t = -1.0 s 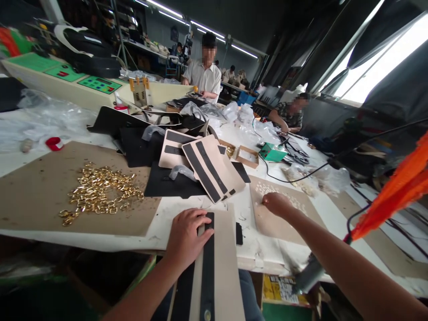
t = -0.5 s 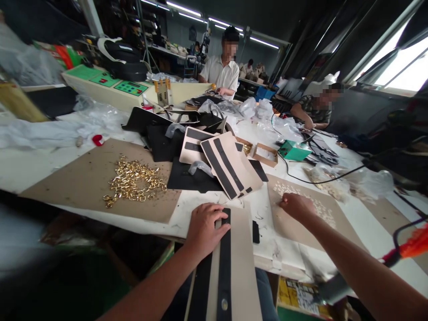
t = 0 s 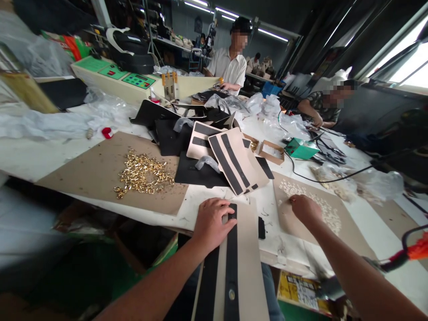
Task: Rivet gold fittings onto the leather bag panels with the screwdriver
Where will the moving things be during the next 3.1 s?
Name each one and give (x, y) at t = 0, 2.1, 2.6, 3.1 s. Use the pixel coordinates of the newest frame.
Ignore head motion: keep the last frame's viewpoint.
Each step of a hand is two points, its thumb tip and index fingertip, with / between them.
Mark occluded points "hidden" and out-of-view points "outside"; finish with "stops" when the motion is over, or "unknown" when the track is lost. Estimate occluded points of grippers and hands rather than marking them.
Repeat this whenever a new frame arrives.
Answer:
gray electric screwdriver with orange strap: (338, 285) (355, 263) (312, 228) (270, 194)
right hand: (296, 202)/(291, 202) (330, 246)/(326, 249) unknown

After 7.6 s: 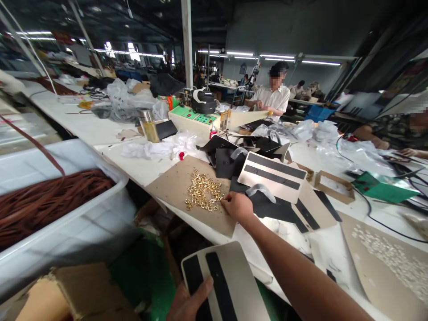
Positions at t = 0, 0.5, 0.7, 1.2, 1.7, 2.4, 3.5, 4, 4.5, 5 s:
beige leather panel with black stripes: hidden (244, 287) (257, 280) (266, 269) (265, 270) (266, 268) (265, 264) (268, 278) outside outside
small gold fitting: (221, 200) (285, 229) (295, 241) (295, 246) (296, 250) (296, 250) (294, 249) (300, 251) hidden hidden
right hand: (224, 201)/(226, 203) (281, 227)/(282, 227) (298, 243)/(294, 238) (296, 253)/(293, 249) (300, 251)/(297, 251) (299, 251)/(297, 255) (297, 250)/(295, 251) (315, 259)/(308, 245) (330, 290)/(307, 280) (316, 273)/(312, 280)

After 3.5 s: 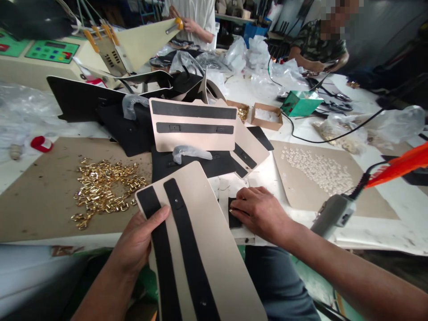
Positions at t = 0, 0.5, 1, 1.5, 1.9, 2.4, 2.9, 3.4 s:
beige leather panel with black stripes: (197, 254) (197, 277) outside (248, 289) (246, 265) (242, 256) (243, 251) (239, 253)
left hand: (172, 208)/(174, 196) (173, 236)/(175, 213) (228, 260)/(224, 243) (235, 235)/(228, 240) (230, 211)/(225, 219) (226, 210)/(223, 213) (224, 210)/(223, 205) (230, 209)/(233, 204)
right hand: (233, 209)/(233, 209) (248, 214)/(242, 202) (252, 278)/(237, 254) (247, 235)/(246, 237) (242, 210)/(247, 218) (242, 210)/(246, 216) (242, 209)/(245, 210) (240, 208)/(242, 209)

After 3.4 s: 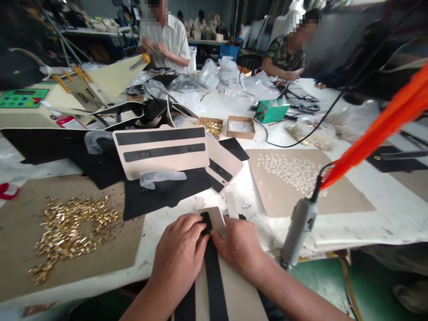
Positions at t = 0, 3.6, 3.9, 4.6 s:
beige leather panel with black stripes: (215, 281) (223, 305) (224, 306) (220, 305)
gray electric screwdriver with orange strap: (298, 232) (298, 232) (296, 244) (294, 247)
left hand: (204, 232)/(208, 226) (208, 243)/(205, 235) stops

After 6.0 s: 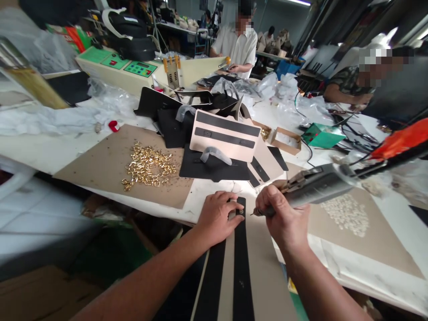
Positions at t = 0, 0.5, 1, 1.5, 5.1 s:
gray electric screwdriver with orange strap: (311, 187) (283, 187) (275, 186) (264, 186) (372, 281)
right hand: (269, 187)/(270, 197) (248, 186)/(252, 199) (242, 191)/(249, 202) (235, 194)/(241, 199) (242, 212)/(237, 208)

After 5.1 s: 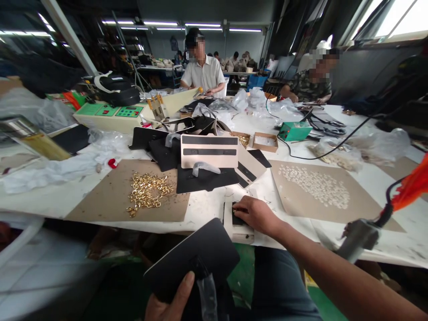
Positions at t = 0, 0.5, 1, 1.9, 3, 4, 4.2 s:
beige leather panel with black stripes: hidden hidden (207, 276) (256, 274) (240, 252) (242, 242) (242, 236)
small gold fitting: hidden (233, 210) (235, 210) (251, 220) hidden hidden hidden
right hand: (236, 211)/(232, 209) (238, 211)/(233, 212) (237, 210)/(233, 212) (242, 280)/(235, 266) (241, 208)/(247, 212) (240, 205)/(242, 205) (239, 205)/(242, 204)

